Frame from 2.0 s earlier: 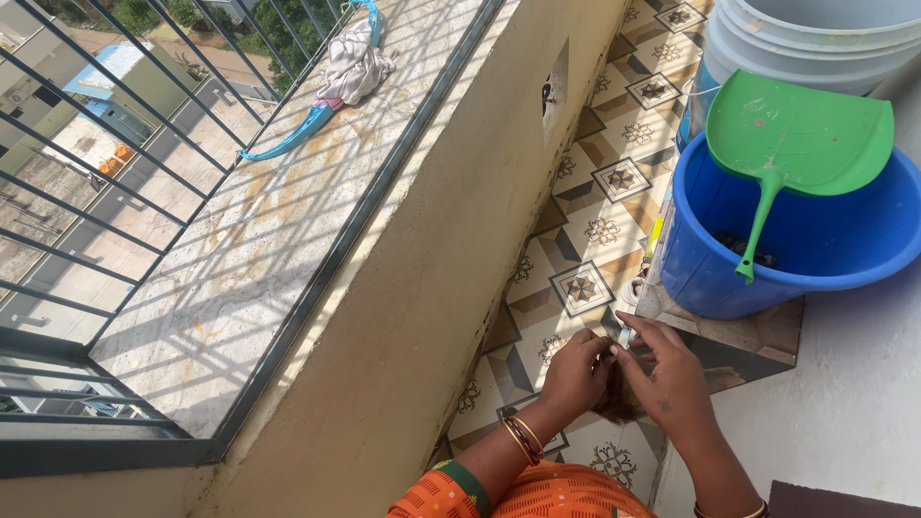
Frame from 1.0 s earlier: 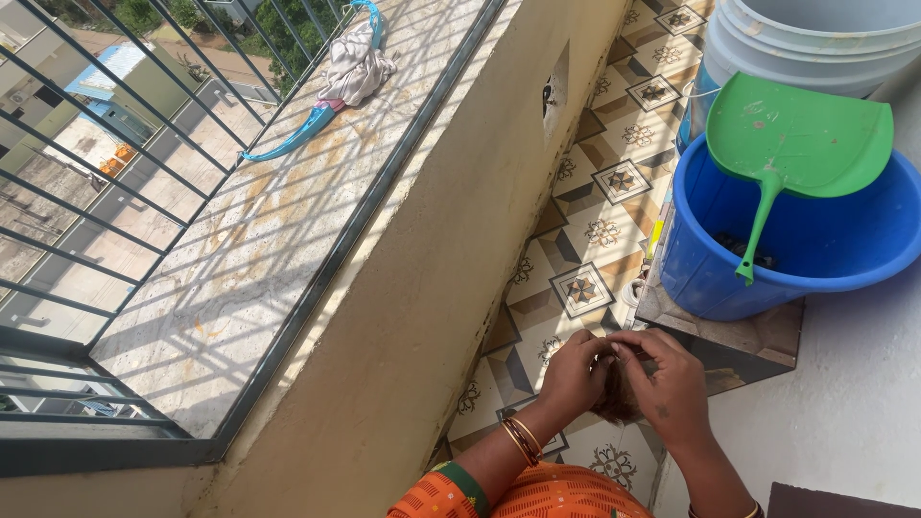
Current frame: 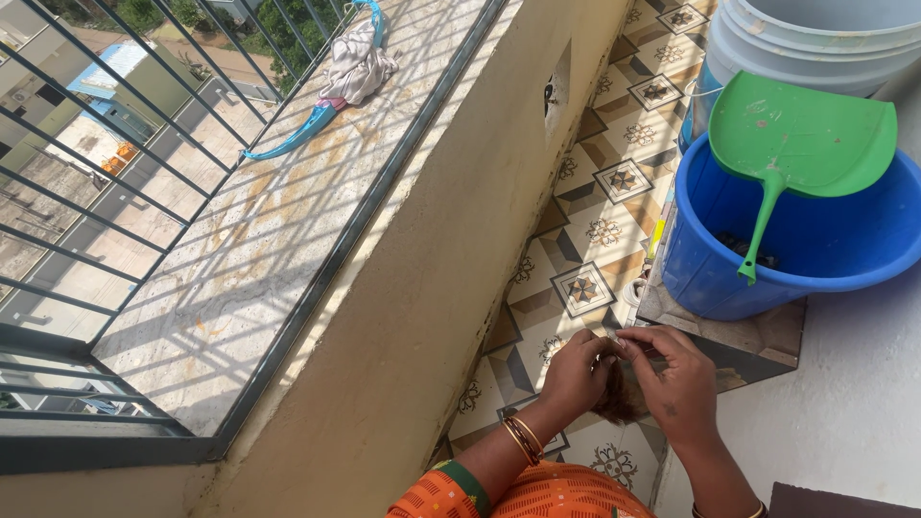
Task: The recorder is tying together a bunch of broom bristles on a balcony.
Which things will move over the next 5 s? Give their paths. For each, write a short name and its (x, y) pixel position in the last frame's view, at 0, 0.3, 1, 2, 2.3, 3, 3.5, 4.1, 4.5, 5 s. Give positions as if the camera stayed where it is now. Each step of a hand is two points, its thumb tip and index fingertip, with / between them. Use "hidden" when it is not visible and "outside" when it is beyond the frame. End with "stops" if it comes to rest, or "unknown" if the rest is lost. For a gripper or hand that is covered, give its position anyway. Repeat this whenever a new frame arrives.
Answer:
right hand: (625, 343)/(622, 329) (605, 362)/(597, 333) (611, 362)/(605, 345) (621, 353)/(607, 343) (626, 351)/(614, 338) (620, 357)/(613, 332) (615, 357)/(614, 347) (621, 351)/(620, 338) (630, 346)/(626, 333) (601, 365)/(597, 329)

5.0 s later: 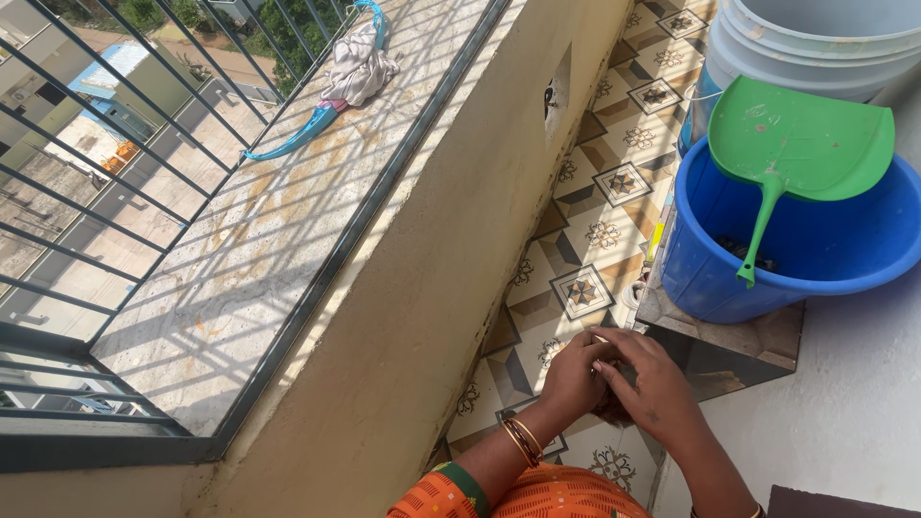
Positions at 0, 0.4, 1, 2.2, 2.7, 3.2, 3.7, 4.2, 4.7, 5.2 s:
right hand: (600, 366)/(596, 330) (611, 360)/(600, 345) (620, 349)/(611, 334) (628, 349)/(618, 338) (628, 346)/(614, 335) (614, 355)/(609, 343) (618, 354)/(610, 340) (622, 351)/(608, 340) (628, 348)/(613, 338) (602, 369)/(598, 350)

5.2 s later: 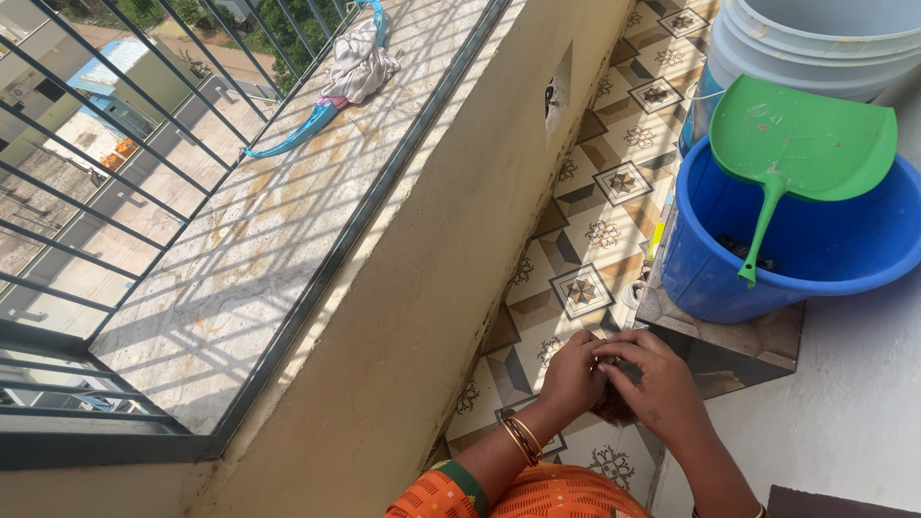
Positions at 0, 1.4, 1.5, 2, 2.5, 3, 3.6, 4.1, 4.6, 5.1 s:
left hand: (605, 367)/(611, 348) (606, 360)/(611, 347) (606, 369)/(620, 354) (607, 367)/(611, 352) (609, 367)/(615, 355) (603, 370)/(604, 358) (611, 365)/(609, 352) (612, 365)/(608, 334) (619, 419)/(591, 350) (605, 369)/(601, 369)
right hand: (603, 369)/(599, 350) (612, 349)/(618, 312) (596, 366)/(606, 309) (617, 360)/(602, 349) (629, 348)/(617, 336) (599, 369)/(592, 344) (619, 355)/(606, 344) (623, 355)/(610, 346) (624, 354)/(612, 348) (615, 353)/(603, 346)

